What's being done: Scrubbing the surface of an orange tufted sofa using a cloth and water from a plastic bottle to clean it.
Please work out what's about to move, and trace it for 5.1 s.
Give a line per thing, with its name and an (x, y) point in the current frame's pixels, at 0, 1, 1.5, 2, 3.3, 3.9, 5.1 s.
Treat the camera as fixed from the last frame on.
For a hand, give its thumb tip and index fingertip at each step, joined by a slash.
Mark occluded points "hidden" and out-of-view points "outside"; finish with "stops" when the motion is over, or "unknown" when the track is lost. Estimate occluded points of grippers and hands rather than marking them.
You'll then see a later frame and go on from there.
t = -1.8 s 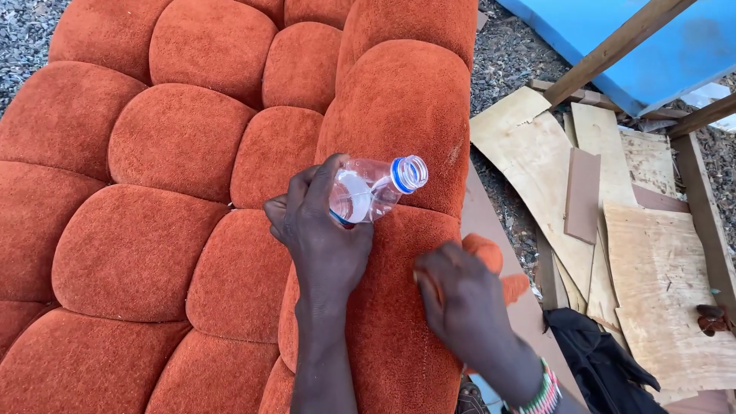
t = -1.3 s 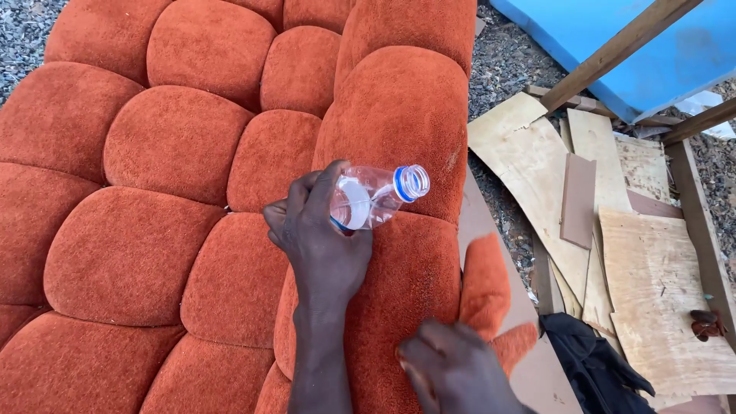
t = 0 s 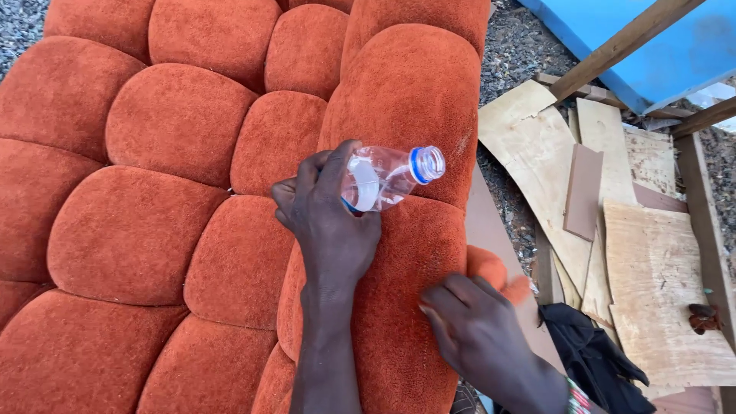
clear plastic bottle: (370, 179) (368, 180) (364, 179) (364, 180) (390, 193) (359, 173) (363, 176)
orange cloth with white backing: (488, 283) (493, 305) (482, 310) (485, 339) (487, 303) (467, 310) (483, 304)
left hand: (367, 204)/(353, 144) (359, 208)/(352, 144) (362, 203)/(348, 144) (359, 208)/(346, 144) (364, 215)/(407, 162) (372, 196)/(417, 175) (355, 208)/(408, 157)
right hand: (426, 308)/(419, 302) (412, 297)/(406, 293) (415, 320)/(409, 320) (420, 348)/(411, 353) (493, 262)/(505, 242) (478, 270)/(482, 248) (481, 252)/(476, 232)

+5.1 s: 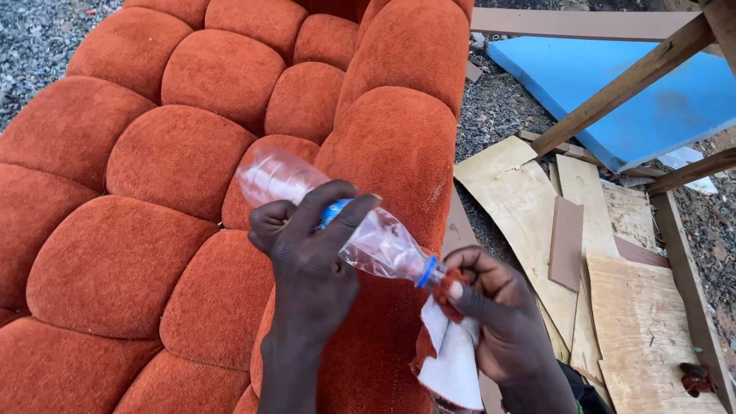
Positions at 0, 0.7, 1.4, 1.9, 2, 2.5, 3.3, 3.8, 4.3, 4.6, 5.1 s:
clear plastic bottle: (338, 215) (329, 215) (334, 218) (318, 218) (318, 217) (317, 218) (329, 187) (329, 184) stops
orange cloth with white backing: (449, 343) (455, 260) (446, 248) (461, 256) (458, 261) (453, 232) (453, 240) (457, 234) (465, 230) (469, 225) (468, 216)
left hand: (331, 244)/(378, 200) (352, 229)/(327, 182) (339, 242)/(332, 183) (335, 240)/(315, 185) (336, 237)/(314, 184) (336, 235)/(308, 196) (352, 199)/(306, 173) (349, 202)/(312, 166) (350, 199)/(316, 162) stops
right hand: (447, 291)/(444, 272) (439, 203)/(441, 199) (427, 210)/(420, 207) (414, 235)/(410, 231) (417, 223)/(415, 219) (436, 196)/(432, 193) (437, 198)/(432, 196) (430, 193)/(432, 186) (421, 205)/(421, 199) (423, 203)/(421, 200) (422, 195)/(420, 191)

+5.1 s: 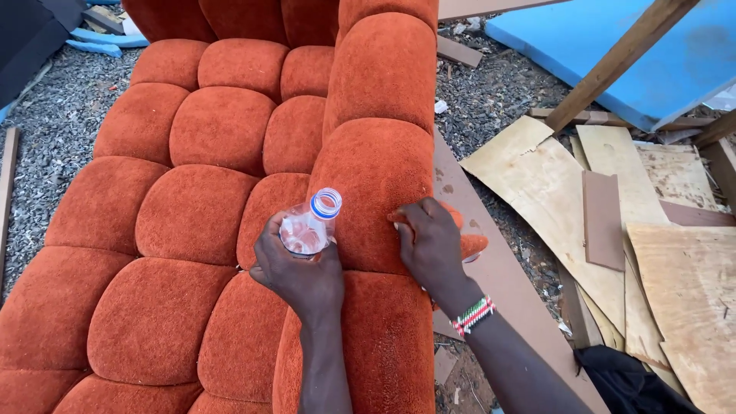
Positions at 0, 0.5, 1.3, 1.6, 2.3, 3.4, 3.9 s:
orange cloth with white backing: (446, 236) (446, 242) (444, 246) (446, 270) (438, 258) (445, 315) (447, 342)
right hand: (397, 222)/(395, 219) (403, 237)/(399, 234) (400, 220)/(397, 213) (397, 242)/(394, 236) (405, 223)/(399, 215) (392, 287)/(383, 281) (385, 331)/(379, 333)

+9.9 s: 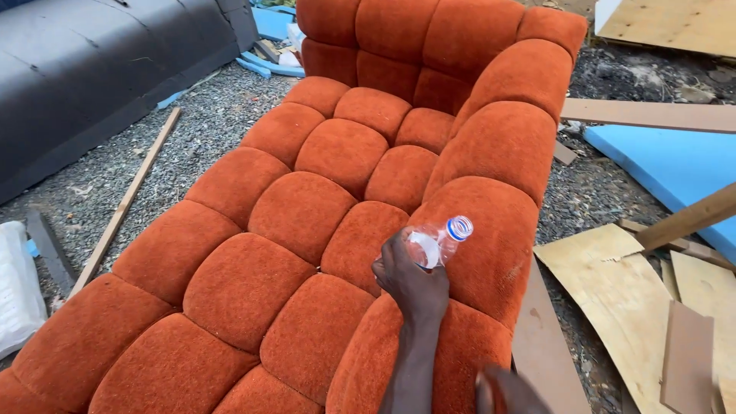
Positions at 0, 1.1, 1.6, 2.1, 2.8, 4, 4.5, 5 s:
orange cloth with white backing: (489, 393) outside (508, 401) outside outside outside outside outside
right hand: (485, 367)/(482, 351) (471, 367)/(465, 356) (466, 353)/(461, 345) (461, 370)/(457, 360) outside/(448, 411) outside outside outside

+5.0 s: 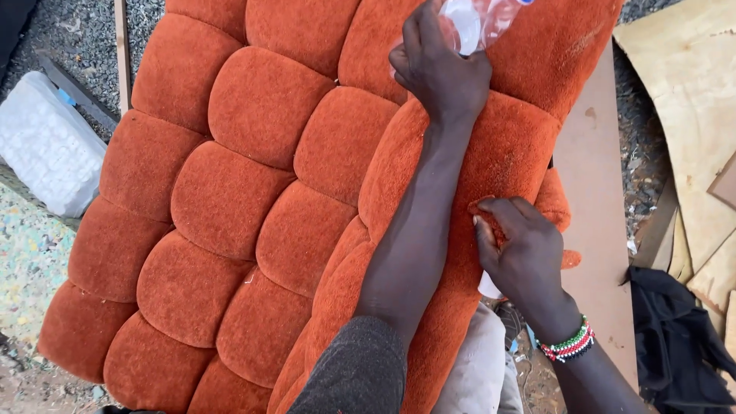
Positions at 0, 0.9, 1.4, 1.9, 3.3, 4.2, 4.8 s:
orange cloth with white backing: (529, 232) (529, 227) (528, 251) (525, 268) (526, 245) (496, 281) (516, 270)
left hand: (469, 56)/outside (468, 54)/outside (469, 49)/outside (470, 49)/outside (459, 59)/(428, 7) (488, 54)/outside (480, 48)/(447, 0)
right hand: (482, 216)/(478, 207) (480, 216)/(476, 206) (474, 248)/(470, 234) (470, 248)/(463, 244) (478, 225)/(473, 219) (485, 230)/(482, 226) (492, 232)/(484, 213)

